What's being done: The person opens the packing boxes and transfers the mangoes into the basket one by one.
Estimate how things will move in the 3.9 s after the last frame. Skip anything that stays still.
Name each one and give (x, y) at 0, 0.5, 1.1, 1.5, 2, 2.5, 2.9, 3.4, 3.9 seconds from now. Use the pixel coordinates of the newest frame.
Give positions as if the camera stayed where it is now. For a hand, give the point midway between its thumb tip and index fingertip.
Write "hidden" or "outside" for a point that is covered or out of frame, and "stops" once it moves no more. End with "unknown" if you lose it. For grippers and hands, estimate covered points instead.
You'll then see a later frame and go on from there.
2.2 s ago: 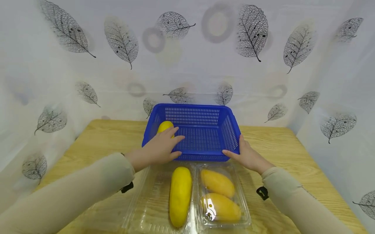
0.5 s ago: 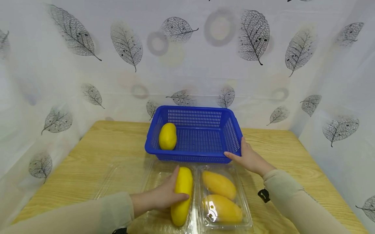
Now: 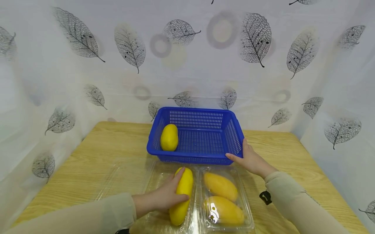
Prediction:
long yellow mango: (182, 196) (182, 197) (183, 197) (182, 197) (180, 193) (178, 191) (177, 190) (175, 188) (173, 186)
left hand: (186, 182) (188, 182) (189, 182) (189, 182) (186, 177) (183, 176) (183, 174) (181, 173) (178, 171)

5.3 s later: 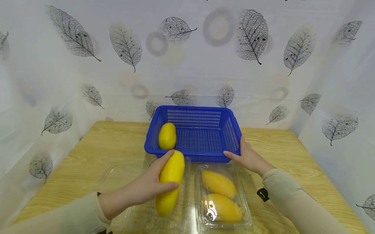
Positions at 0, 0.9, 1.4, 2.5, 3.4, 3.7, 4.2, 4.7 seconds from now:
long yellow mango: (170, 183) (176, 158) (176, 144) (180, 120) (182, 124) (184, 123) (187, 127) (193, 135)
left hand: (176, 166) (179, 141) (179, 128) (182, 105) (190, 111) (192, 112) (196, 115) (194, 128)

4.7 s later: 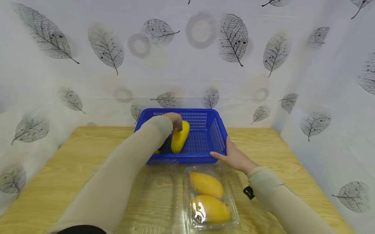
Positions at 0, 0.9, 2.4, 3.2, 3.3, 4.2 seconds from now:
long yellow mango: (180, 137) (195, 142) (174, 141) (171, 139) stops
left hand: (180, 130) (200, 141) (179, 139) (188, 128) (189, 127) (189, 196)

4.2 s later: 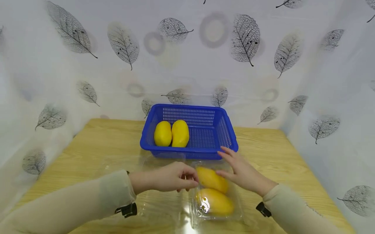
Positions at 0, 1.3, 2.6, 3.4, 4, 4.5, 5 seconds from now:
larger clear plastic clamshell box: (138, 197) (138, 197) (138, 197) (130, 186) (131, 188) stops
smaller clear plastic clamshell box: (216, 191) (212, 188) (217, 183) stops
left hand: (198, 187) (187, 205) (198, 205) (201, 200) stops
right hand: (217, 163) (200, 215) (207, 205) (205, 201) (205, 202) (205, 204) (205, 206)

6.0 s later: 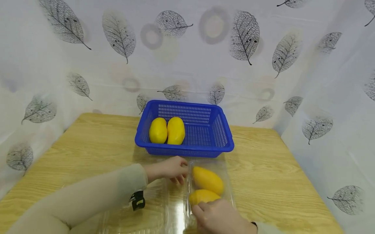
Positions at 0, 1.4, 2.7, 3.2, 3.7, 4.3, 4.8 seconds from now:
larger clear plastic clamshell box: (117, 212) (109, 211) (112, 217) stops
smaller clear plastic clamshell box: (210, 191) (219, 191) (219, 194) (219, 193) stops
right hand: (201, 219) (195, 167) (193, 169) (192, 169) (192, 167) stops

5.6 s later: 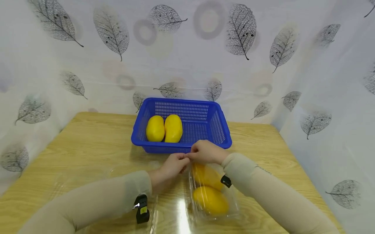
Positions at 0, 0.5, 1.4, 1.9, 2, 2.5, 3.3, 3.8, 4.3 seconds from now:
larger clear plastic clamshell box: (108, 218) (108, 218) (112, 214) (108, 212) (108, 212) (108, 212) (108, 212) (122, 188) (127, 186)
smaller clear plastic clamshell box: (213, 187) (212, 189) (222, 191) (233, 190) (233, 188) (222, 181) stops
left hand: (190, 163) (188, 164) (187, 167) (189, 164) (191, 162) (182, 152) (160, 171) (173, 167) (168, 165)
right hand: (191, 159) (191, 164) (238, 152) (254, 148) (255, 147) (252, 153) (250, 162) (250, 165) (250, 167)

